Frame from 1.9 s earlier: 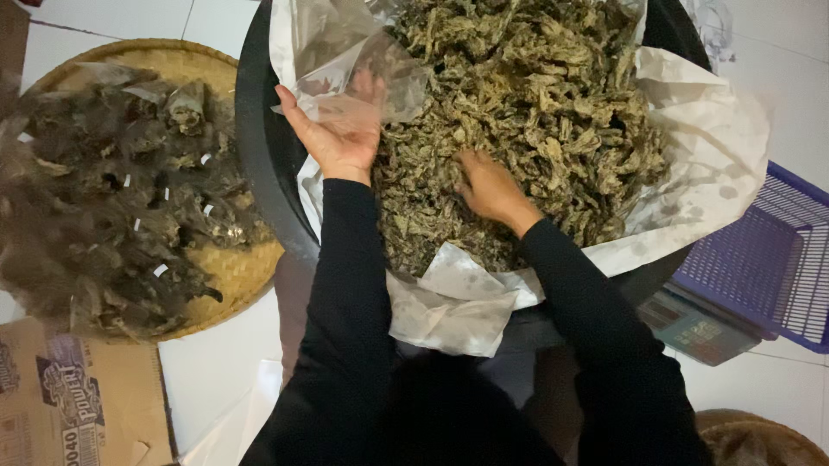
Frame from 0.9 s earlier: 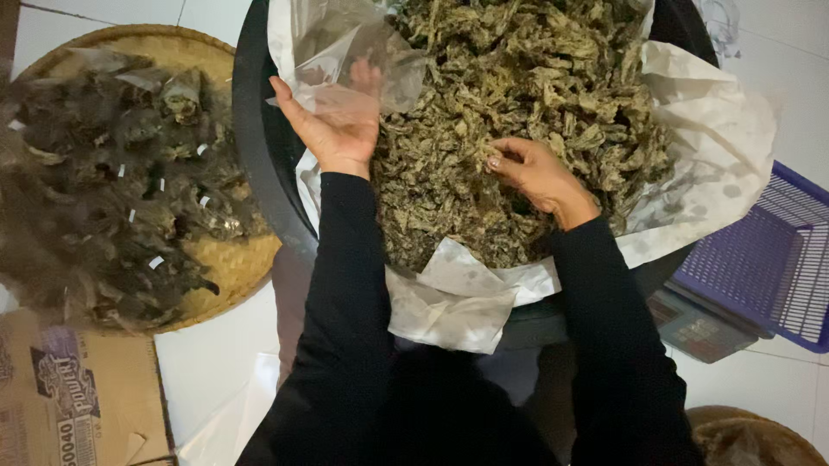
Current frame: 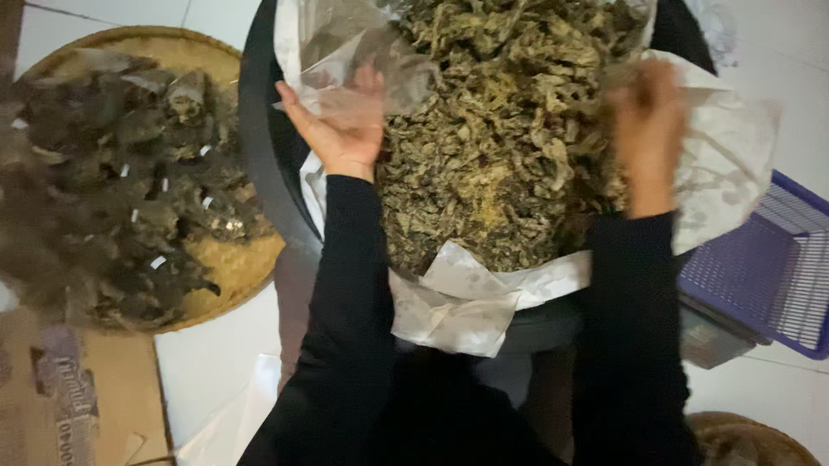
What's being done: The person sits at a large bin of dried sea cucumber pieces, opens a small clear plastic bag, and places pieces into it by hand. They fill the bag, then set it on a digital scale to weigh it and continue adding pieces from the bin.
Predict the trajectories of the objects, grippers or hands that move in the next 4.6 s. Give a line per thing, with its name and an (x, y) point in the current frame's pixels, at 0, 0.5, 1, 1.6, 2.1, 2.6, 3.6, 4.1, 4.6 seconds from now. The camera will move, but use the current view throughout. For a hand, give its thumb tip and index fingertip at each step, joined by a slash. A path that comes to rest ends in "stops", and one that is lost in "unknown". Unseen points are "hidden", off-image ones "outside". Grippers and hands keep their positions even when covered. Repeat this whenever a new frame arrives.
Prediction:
small clear plastic bag: (365, 78) (362, 79) (362, 84) (394, 94) (376, 89) (386, 91) (401, 110) (389, 108) (393, 106)
dried sea cucumber piece: hidden hidden hidden hidden hidden (493, 121) (422, 123) hidden hidden
left hand: (280, 91)/(323, 69) (278, 93)/(321, 73) (275, 91)/(315, 63) (310, 77)/(337, 63) (278, 81)/(328, 60) (287, 80)/(333, 68) (324, 73)/(354, 66) (296, 69)/(333, 62) (306, 68)/(347, 63)
right hand: (621, 95)/(634, 68) (441, 216)/(434, 188) (414, 217)/(403, 205) (485, 117)/(490, 106) (446, 155)/(449, 127) (492, 129)/(512, 83) (471, 160)/(450, 149) (478, 147)/(473, 136) (531, 111)/(528, 96)

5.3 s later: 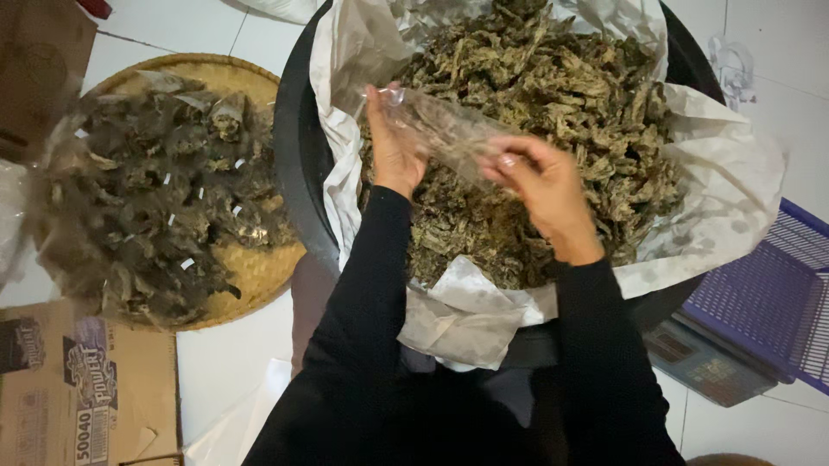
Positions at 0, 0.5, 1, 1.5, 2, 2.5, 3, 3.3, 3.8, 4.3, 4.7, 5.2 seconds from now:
small clear plastic bag: (443, 132) (488, 140) (517, 206) (435, 101) (417, 97) (448, 107) (485, 146) (479, 169) (476, 168) (448, 134) (425, 95) (412, 94)
dried sea cucumber piece: (460, 145) (481, 151) (499, 211) hidden hidden hidden hidden hidden hidden hidden hidden hidden
long dried sea cucumber piece: hidden hidden hidden hidden hidden (595, 81) (532, 155) (469, 185) (464, 175) hidden hidden hidden
left hand: (368, 97)/(401, 86) (419, 118)/(427, 87) (474, 163)/(489, 160) (375, 83)/(393, 76) (346, 87)/(360, 79) (371, 84)/(390, 76) (412, 119)/(426, 111) (421, 127)/(433, 117) (427, 132)/(430, 119) (382, 119)/(404, 105) (353, 110)/(380, 102) (344, 113)/(369, 104)
right hand: (503, 158)/(493, 141) (528, 179)/(516, 170) (556, 258)/(528, 229) (595, 53)/(585, 42) (541, 22)/(545, 7) (633, 101)/(643, 94) (580, 169)/(582, 159) (526, 204)/(502, 180) (504, 189)/(488, 176) (538, 137)/(520, 112) (425, 228)/(406, 213) (462, 207)/(461, 177)

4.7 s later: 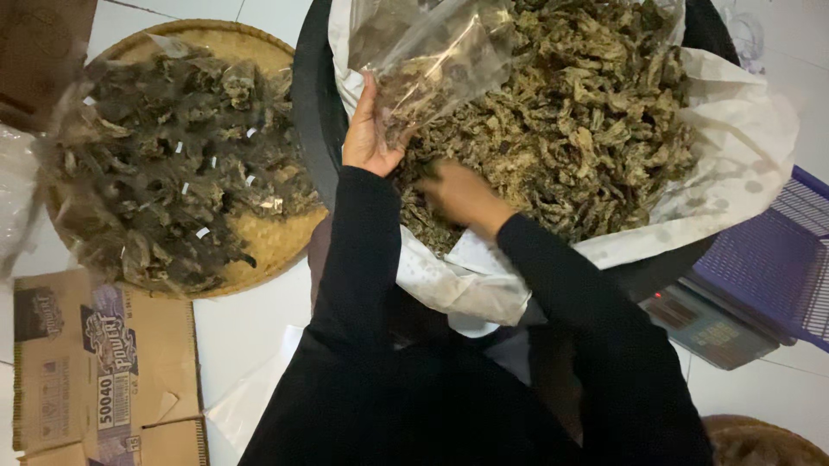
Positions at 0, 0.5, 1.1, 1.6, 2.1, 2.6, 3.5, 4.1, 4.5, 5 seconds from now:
small clear plastic bag: (438, 62) (426, 61) (431, 61) (431, 60) (435, 71) (464, 112) (425, 68) (446, 74) (455, 92) (454, 111)
dried sea cucumber piece: hidden hidden hidden hidden (571, 63) (478, 103) hidden hidden hidden hidden
thin dried sea cucumber piece: hidden hidden hidden hidden hidden hidden hidden (546, 88) (522, 77) (466, 103)
left hand: (367, 77)/(391, 71) (357, 80)/(381, 72) (359, 78)/(378, 72) (357, 76)/(382, 69) (365, 75)/(381, 61) (405, 90)/(416, 82) (358, 76)/(378, 59) (374, 81)/(375, 62) (384, 82)/(393, 73) (410, 92)/(411, 77)
right hand: (435, 201)/(416, 186) (471, 180)/(470, 150) (521, 127)/(528, 102) (411, 186)/(406, 179) (593, 86)/(604, 73) (522, 112)/(517, 99) (432, 212)/(433, 209) (571, 97)/(569, 85) (562, 82)/(560, 64) (522, 99)/(516, 83)

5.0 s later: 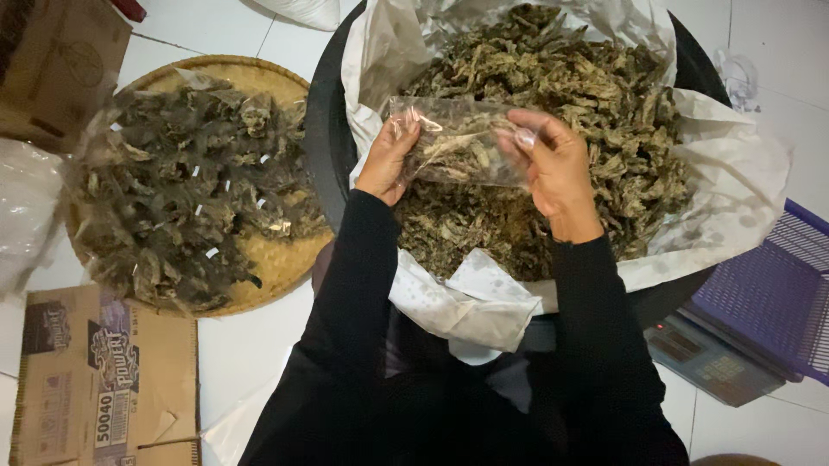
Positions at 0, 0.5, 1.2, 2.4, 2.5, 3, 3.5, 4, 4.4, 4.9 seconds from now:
small clear plastic bag: (457, 142) (453, 135) (409, 96) (407, 100) (416, 100) (463, 129) (475, 152) (477, 161) (476, 136) (490, 147)
pale dried sea cucumber piece: hidden hidden hidden (427, 208) (452, 186) (529, 108) (550, 90) (581, 156) (601, 135) (546, 131)
left hand: (416, 123)/(418, 110) (389, 119)/(391, 104) (346, 115)/(357, 101) (349, 112)/(360, 97) (354, 111)/(363, 95) (397, 114)/(404, 108) (415, 123)/(434, 125) (430, 151)/(434, 145) (425, 131)/(435, 128) (435, 130)/(446, 131)
right hand: (522, 133)/(517, 118) (508, 117)/(493, 100) (408, 184)/(413, 171) (433, 203)/(431, 194) (473, 177)/(472, 173) (566, 115)/(567, 108) (599, 105)/(601, 102) (621, 145)/(618, 145) (642, 129)/(641, 129) (581, 134)/(582, 127)

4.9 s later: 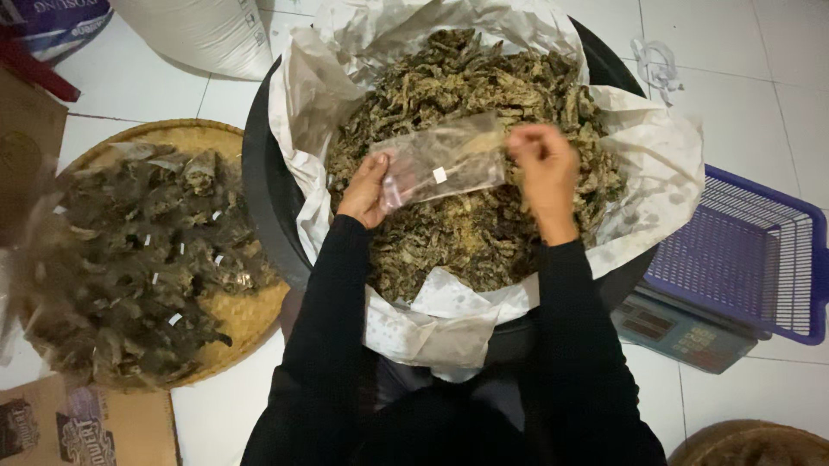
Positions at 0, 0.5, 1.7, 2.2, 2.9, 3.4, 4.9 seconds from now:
small clear plastic bag: (438, 163) (435, 162) (408, 123) (438, 148) (446, 167) (414, 160) (405, 130)
pale dried sea cucumber piece: (482, 142) (441, 163) hidden hidden hidden hidden hidden
long dried sea cucumber piece: hidden hidden hidden (549, 142) (444, 178) (410, 169) (392, 150)
left hand: (383, 156)/(393, 155) (385, 148)/(407, 138) (357, 140)/(376, 136) (376, 139)/(389, 149) (383, 141)/(416, 152) (344, 137)/(384, 143) (322, 135)/(362, 133)
right hand: (514, 140)/(513, 133) (464, 175)/(450, 138) (474, 205)/(481, 194) (601, 159)/(607, 153) (484, 183)/(472, 159) (481, 158)/(451, 143) (525, 121)/(517, 113)

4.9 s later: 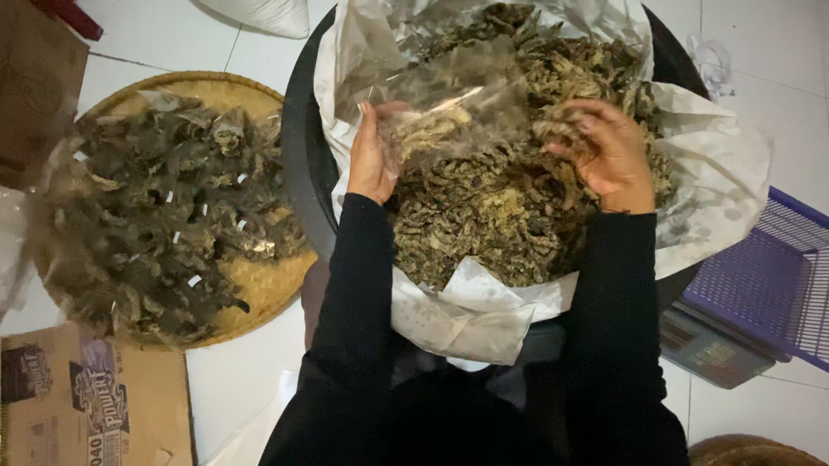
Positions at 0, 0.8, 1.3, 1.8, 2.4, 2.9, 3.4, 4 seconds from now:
small clear plastic bag: (447, 110) (471, 137) (487, 139) (478, 133) (473, 143) (458, 124) (420, 93) (423, 94)
dried sea cucumber piece: (554, 129) (496, 144) hidden hidden hidden hidden hidden hidden
left hand: (361, 105)/(401, 108) (400, 111)/(437, 120) (446, 144)/(442, 107) (439, 138)/(442, 123) (438, 131)/(444, 120) (416, 133)/(413, 100) (373, 118)/(367, 100) (377, 115)/(374, 96)
right hand: (581, 114)/(572, 104) (532, 159)/(510, 119) (558, 147)/(523, 124) (541, 120)/(541, 119) (502, 156)/(491, 132) (547, 115)/(523, 100) (467, 164)/(448, 126) (497, 178)/(502, 166)

